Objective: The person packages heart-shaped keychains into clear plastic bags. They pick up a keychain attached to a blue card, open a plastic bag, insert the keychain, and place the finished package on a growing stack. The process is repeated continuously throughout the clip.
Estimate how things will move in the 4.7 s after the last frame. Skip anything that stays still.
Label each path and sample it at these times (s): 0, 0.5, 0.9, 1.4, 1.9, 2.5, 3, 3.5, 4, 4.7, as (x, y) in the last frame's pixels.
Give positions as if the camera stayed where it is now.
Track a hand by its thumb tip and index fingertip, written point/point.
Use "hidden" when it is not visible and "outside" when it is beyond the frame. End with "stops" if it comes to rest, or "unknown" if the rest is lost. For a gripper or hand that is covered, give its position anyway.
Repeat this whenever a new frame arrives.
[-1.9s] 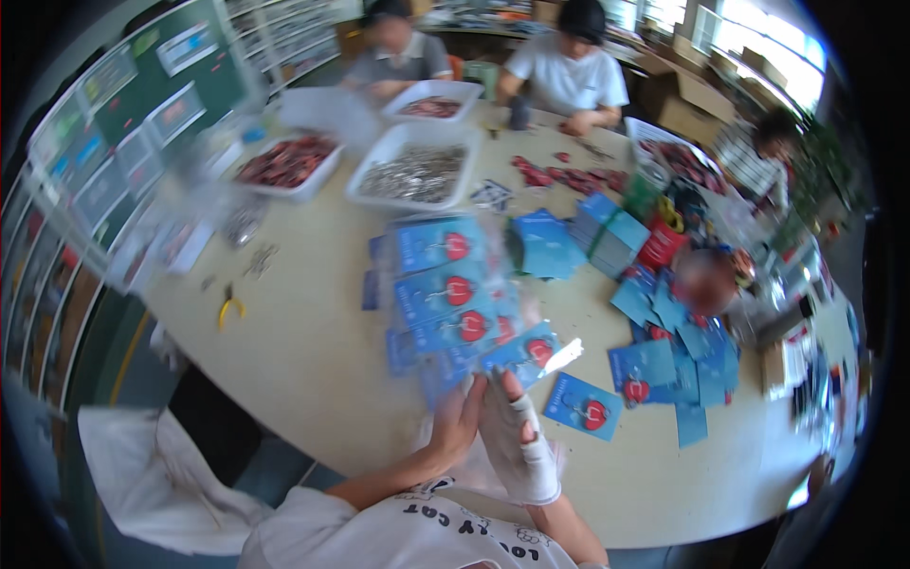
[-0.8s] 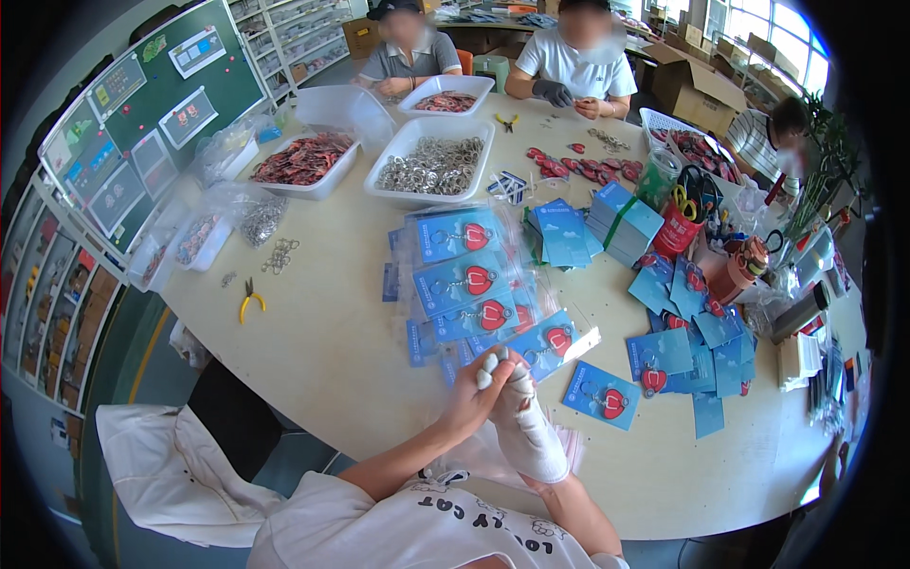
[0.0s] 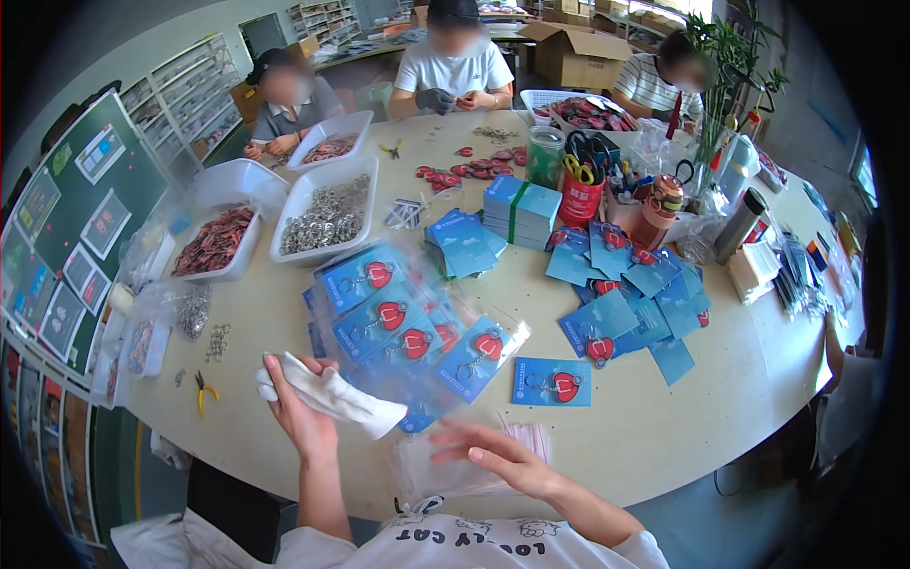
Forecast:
white work glove: (334, 395) (435, 419) (423, 348) (267, 103) hidden hidden hidden hidden hidden hidden
blue card with heart keychain: (552, 383) (552, 383) (552, 383) (552, 383) (552, 383) (544, 381) (553, 385) (531, 390) (521, 391) (546, 380)
left hand: (275, 363)/(307, 368) (314, 378)/(328, 385) (291, 340)/(300, 350) (312, 347)/(319, 350) (292, 349)/(301, 352) (494, 412)/(500, 370) (522, 407)/(542, 365) (508, 396)/(510, 357) (490, 418)/(480, 387) (460, 432)/(456, 429)
right hand: (465, 457)/(442, 417) (444, 422)/(443, 421) (433, 373)/(433, 347) (281, 119)/(291, 120) (472, 333)/(437, 292) (549, 392)/(587, 355) (546, 399)/(583, 357) (554, 382)/(558, 375) (561, 383)/(557, 384) (587, 366)/(580, 376)

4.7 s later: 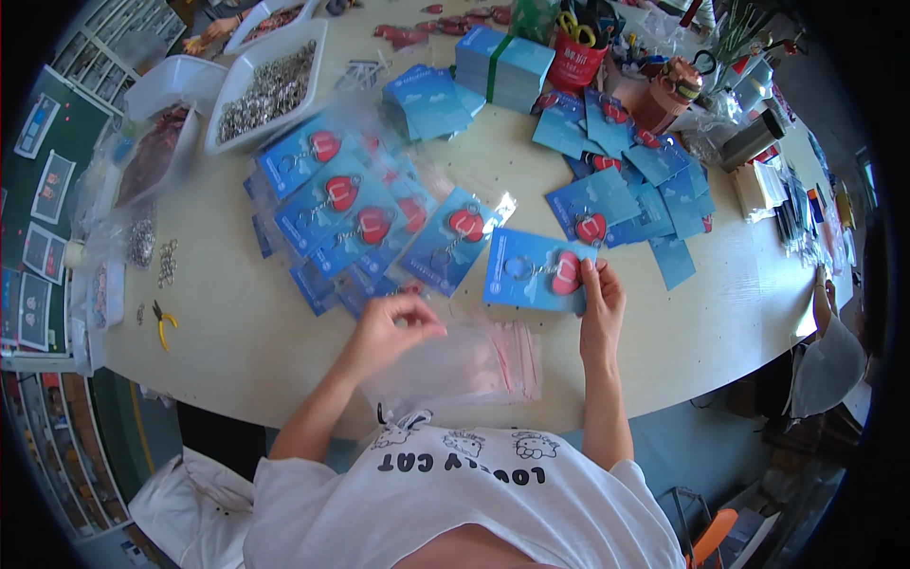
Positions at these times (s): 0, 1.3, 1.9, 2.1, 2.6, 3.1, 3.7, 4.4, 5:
blue card with heart keychain: (540, 272) (478, 313) (456, 338) (468, 346) (334, 213) (367, 253) stops
blue card with heart keychain: (593, 205) (593, 205) (593, 205) (593, 205) (583, 201) (574, 203) (509, 267) (487, 283) (485, 271)
clear plastic bag: (434, 349) (472, 317) (451, 340) (468, 348) (335, 213) (367, 253) stops
left hand: (437, 330)/(432, 326) (479, 310)/(474, 300) (485, 331)/(484, 311) (489, 347)/(494, 321) (350, 173)/(344, 146) (542, 230)/(524, 177) (475, 282)/(483, 263) (448, 296)/(451, 272) (452, 296)/(448, 263)
right hand: (588, 258)/(578, 267) (509, 285)/(514, 284) (511, 336)/(512, 326) (502, 349)/(506, 319) (587, 232)/(630, 190) (613, 218)/(614, 217) (552, 277)/(554, 250) (538, 309)/(533, 295) (531, 280)/(540, 248)

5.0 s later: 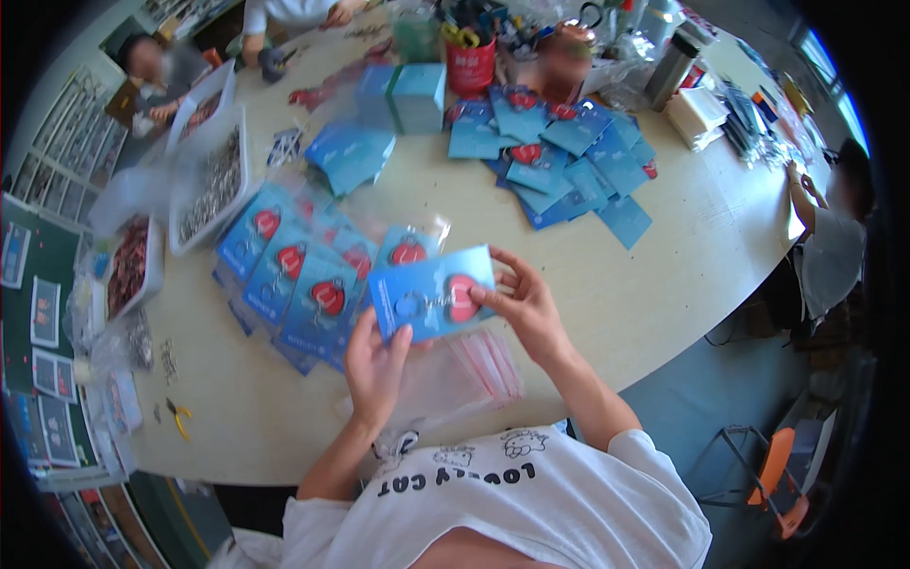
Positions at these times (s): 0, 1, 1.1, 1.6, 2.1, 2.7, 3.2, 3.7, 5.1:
blue card with heart keychain: (432, 293) (395, 280) (398, 277) (400, 269) (396, 263) (422, 277) (499, 269) (468, 286) (429, 393)
clear plastic bag: hidden hidden hidden hidden hidden hidden (430, 385) (411, 376) (430, 393)
left hand: (405, 325)/(395, 297) (365, 302)/(356, 279) (368, 302)/(360, 278) (366, 297)/(357, 270) (355, 296)/(347, 269) (398, 324)/(384, 292) (429, 369)/(413, 351) (412, 348)/(403, 338) (451, 367)/(444, 347)
right hand: (475, 289)/(481, 255) (441, 313)/(421, 308) (450, 297)/(426, 308) (428, 316)/(432, 259) (453, 278)/(462, 280) (481, 269)/(478, 285) (545, 268)/(543, 279) (513, 268)/(516, 280) (466, 369)/(464, 359)

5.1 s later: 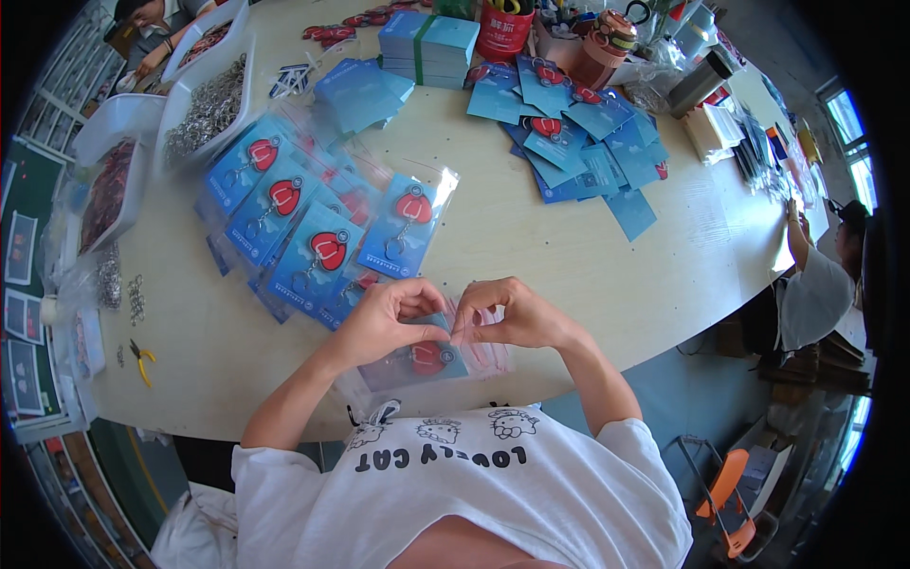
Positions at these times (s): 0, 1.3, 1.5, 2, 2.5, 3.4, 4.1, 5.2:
blue card with heart keychain: (415, 356) (317, 259) stops
blue card with heart keychain: hidden (492, 186) (479, 182) (477, 186) (478, 209) (503, 245) (503, 241) (425, 321)
clear plastic bag: (415, 356) (317, 259) stops
clear plastic bag: hidden hidden hidden hidden hidden (411, 346) (403, 328) (425, 321)
left hand: (444, 330)/(438, 308) (459, 184)/(477, 188) (450, 185)/(464, 182) (449, 180)/(463, 186) (446, 188)/(460, 195) (411, 338)/(404, 312) (416, 308)/(410, 305) (445, 312)/(437, 301)
right hand: (459, 334)/(458, 324) (510, 257)/(502, 232) (487, 262)/(503, 222) (507, 218)/(519, 180) (523, 203)/(537, 180) (544, 253)/(539, 248) (550, 240)/(544, 230) (471, 309)/(469, 301)

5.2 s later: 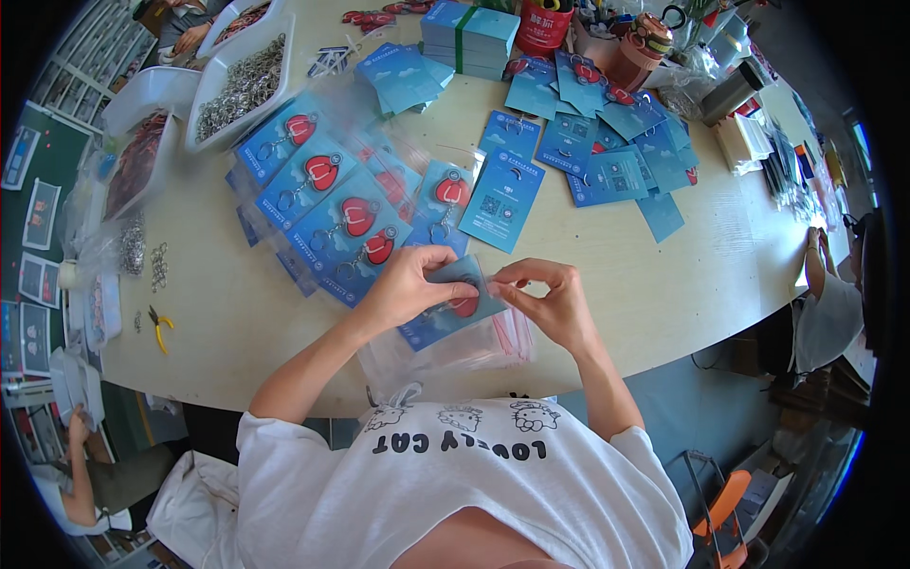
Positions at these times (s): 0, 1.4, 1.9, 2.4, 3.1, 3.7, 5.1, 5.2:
blue card with heart keychain: (451, 303) (323, 225) stops
blue card with heart keychain: (502, 201) (518, 233) (515, 240) (476, 206) (559, 213) (528, 242) (447, 339) (453, 332)
clear plastic bag: (451, 303) (323, 225) stops
clear plastic bag: hidden hidden hidden hidden (443, 330) (426, 313) (443, 340) (453, 332)
left hand: (472, 295)/(464, 285) (410, 174)/(484, 195) (533, 297)/(502, 205) (460, 210)/(476, 186) (443, 321)/(433, 298) (433, 290)/(433, 287) (475, 318)/(479, 293) (474, 319)/(479, 293)
right hand: (498, 294)/(496, 286) (550, 258)/(542, 245) (510, 248)/(517, 211) (541, 250)/(553, 210) (595, 241)/(590, 238) (577, 241)/(569, 233) (504, 309)/(499, 298) (504, 313)/(502, 298)

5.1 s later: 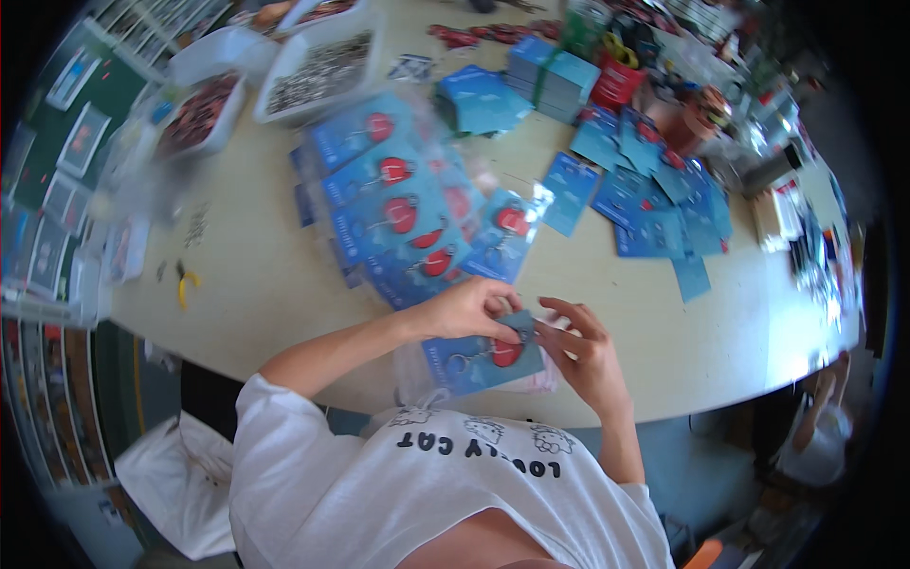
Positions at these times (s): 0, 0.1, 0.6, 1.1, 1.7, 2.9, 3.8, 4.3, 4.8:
blue card with heart keychain: (483, 356) (492, 350) (439, 235) (372, 171) stops
blue card with heart keychain: (567, 193) (567, 193) (567, 193) (566, 192) (648, 236) (565, 221) (590, 275) (583, 281) (575, 272)
clear plastic bag: (481, 356) (492, 350) (439, 235) (372, 171) stops
clear plastic bag: hidden hidden (485, 351) (485, 351) (485, 351) (485, 351) (484, 345) (480, 335) (474, 322)
left hand: (513, 342)/(520, 319) (513, 342)/(521, 319) (450, 229)/(451, 205) (465, 169)/(469, 141) (593, 145)/(625, 163) (544, 281)/(539, 242) (479, 332)/(476, 310) (475, 320)/(477, 301) (481, 307)/(478, 304)
right hand: (542, 339)/(540, 327) (543, 342)/(544, 327) (576, 231)/(595, 203) (590, 184)/(603, 169) (656, 183)/(650, 177) (603, 269)/(589, 261) (619, 309)/(611, 300) (615, 312)/(607, 306) (628, 280)/(616, 274)

